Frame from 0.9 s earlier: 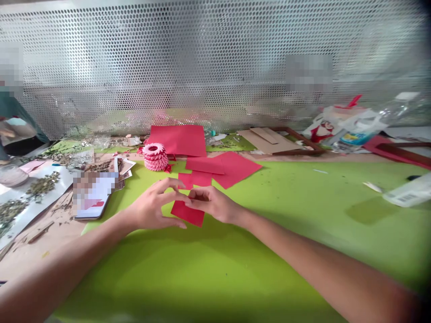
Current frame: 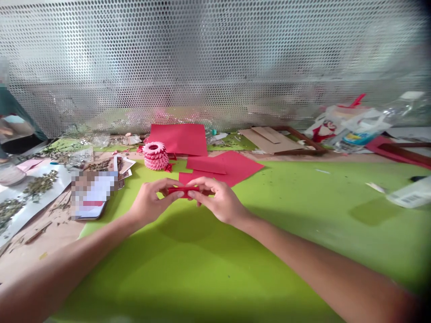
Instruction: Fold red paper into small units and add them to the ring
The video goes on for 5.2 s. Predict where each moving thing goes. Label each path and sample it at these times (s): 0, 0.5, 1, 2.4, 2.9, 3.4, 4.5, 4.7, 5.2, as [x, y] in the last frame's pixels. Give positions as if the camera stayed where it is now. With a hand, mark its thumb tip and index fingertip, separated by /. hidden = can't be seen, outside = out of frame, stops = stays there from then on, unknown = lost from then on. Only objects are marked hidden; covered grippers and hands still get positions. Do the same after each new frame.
small red paper piece: [184, 191] [184, 189] [185, 189] [191, 185] [187, 194] [181, 187] [182, 213] [182, 214] [183, 210]
left hand: [182, 193]/[182, 188] [178, 190]/[181, 189] [179, 190]/[181, 191] [174, 186]/[172, 173] [184, 194]/[179, 204] [181, 184]/[176, 195] [182, 203]/[183, 207] [182, 203]/[184, 207] [182, 199]/[183, 204]
right hand: [188, 193]/[185, 188] [189, 191]/[186, 189] [189, 190]/[186, 190] [190, 190]/[193, 198] [184, 199]/[188, 204] [194, 191]/[193, 190] [187, 219]/[185, 219] [188, 221]/[185, 221] [188, 212]/[186, 211]

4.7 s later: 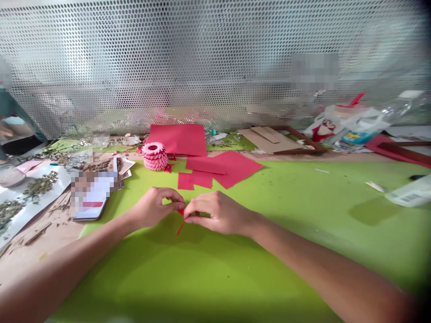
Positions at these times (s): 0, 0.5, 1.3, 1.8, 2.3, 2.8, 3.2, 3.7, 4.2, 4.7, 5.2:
small red paper piece: [182, 214] [182, 210] [184, 210] [181, 212] [183, 210] [184, 207] [189, 204] [188, 205] [184, 200] [184, 198] [186, 195]
left hand: [182, 203]/[183, 207] [182, 199]/[182, 204] [183, 198]/[182, 204] [184, 201]/[184, 205] [183, 199]/[182, 204] [184, 198]/[184, 204] [187, 202]/[187, 203] [184, 202]/[185, 203] [179, 195]/[183, 199] [177, 193]/[181, 197] [177, 192]/[179, 193]
right hand: [187, 221]/[184, 221] [187, 212]/[186, 211] [190, 213]/[186, 211] [189, 211]/[188, 212] [187, 210]/[192, 212] [187, 203]/[191, 207] [192, 201]/[195, 206] [191, 203]/[195, 207] [190, 200]/[188, 207] [189, 199]/[192, 215] [189, 201]/[189, 191]

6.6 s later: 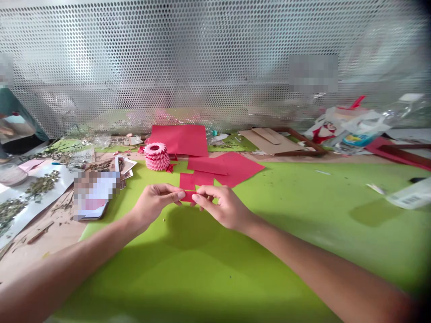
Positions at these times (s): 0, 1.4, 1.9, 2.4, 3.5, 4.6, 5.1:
small red paper piece: [189, 196] [189, 202] [188, 202] [188, 207] [189, 200] [190, 205] [188, 205]
left hand: [187, 194]/[184, 196] [181, 197]/[185, 203] [184, 199]/[185, 207] [190, 205]/[185, 211] [176, 202]/[179, 202] [186, 223]/[191, 214] [186, 221]/[192, 213]

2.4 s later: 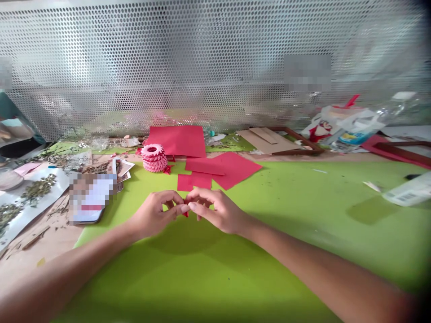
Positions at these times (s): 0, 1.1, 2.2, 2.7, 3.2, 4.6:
left hand: [187, 206]/[183, 213] [174, 203]/[177, 203] [184, 224]/[189, 215] [184, 223]/[190, 214] [188, 226]/[192, 213] [186, 210]/[186, 207]
right hand: [188, 206]/[186, 207] [194, 202]/[192, 204] [192, 203]/[195, 201] [190, 203]/[195, 201] [191, 203]/[193, 199] [191, 208]/[192, 204]

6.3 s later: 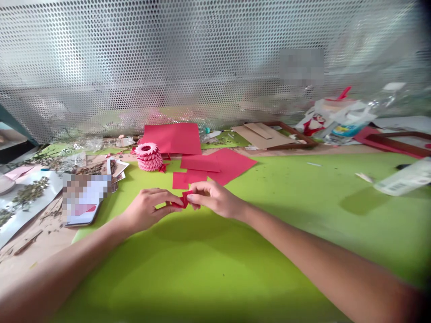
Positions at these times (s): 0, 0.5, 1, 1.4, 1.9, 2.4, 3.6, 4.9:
small red paper piece: [182, 200] [182, 189] [182, 196] [181, 195] [180, 196] [183, 207] [179, 200] [172, 195]
left hand: [177, 206]/[181, 206] [181, 193]/[178, 209] [177, 197]/[170, 212] [176, 195]/[171, 208] [173, 192]/[169, 206] [178, 203]/[177, 213] [178, 196]/[178, 203] [170, 194]/[171, 195]
right hand: [185, 198]/[190, 205] [183, 197]/[186, 200] [181, 197]/[182, 204] [182, 194]/[185, 204] [181, 195]/[186, 205] [179, 197]/[182, 204] [182, 201]/[183, 202] [185, 203]/[180, 201]

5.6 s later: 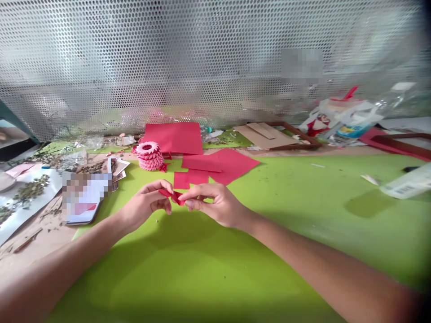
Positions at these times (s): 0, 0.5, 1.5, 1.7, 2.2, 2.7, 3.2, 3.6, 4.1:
small red paper piece: [172, 196] [172, 197] [180, 195] [180, 192] [178, 188] [179, 189] [177, 192] [178, 196] [180, 198]
left hand: [171, 193]/[171, 195] [172, 195]/[173, 196] [182, 198]/[179, 208] [183, 197]/[179, 209] [182, 192]/[180, 207] [183, 194]/[180, 211] [179, 196]/[172, 215] [183, 201]/[175, 219] [177, 211]/[172, 221]
right hand: [185, 204]/[178, 202] [182, 204]/[179, 202] [183, 199]/[187, 186] [182, 198]/[184, 186] [181, 196]/[182, 205] [177, 200]/[185, 202] [181, 195]/[183, 200] [180, 197]/[183, 204] [184, 195]/[189, 207]

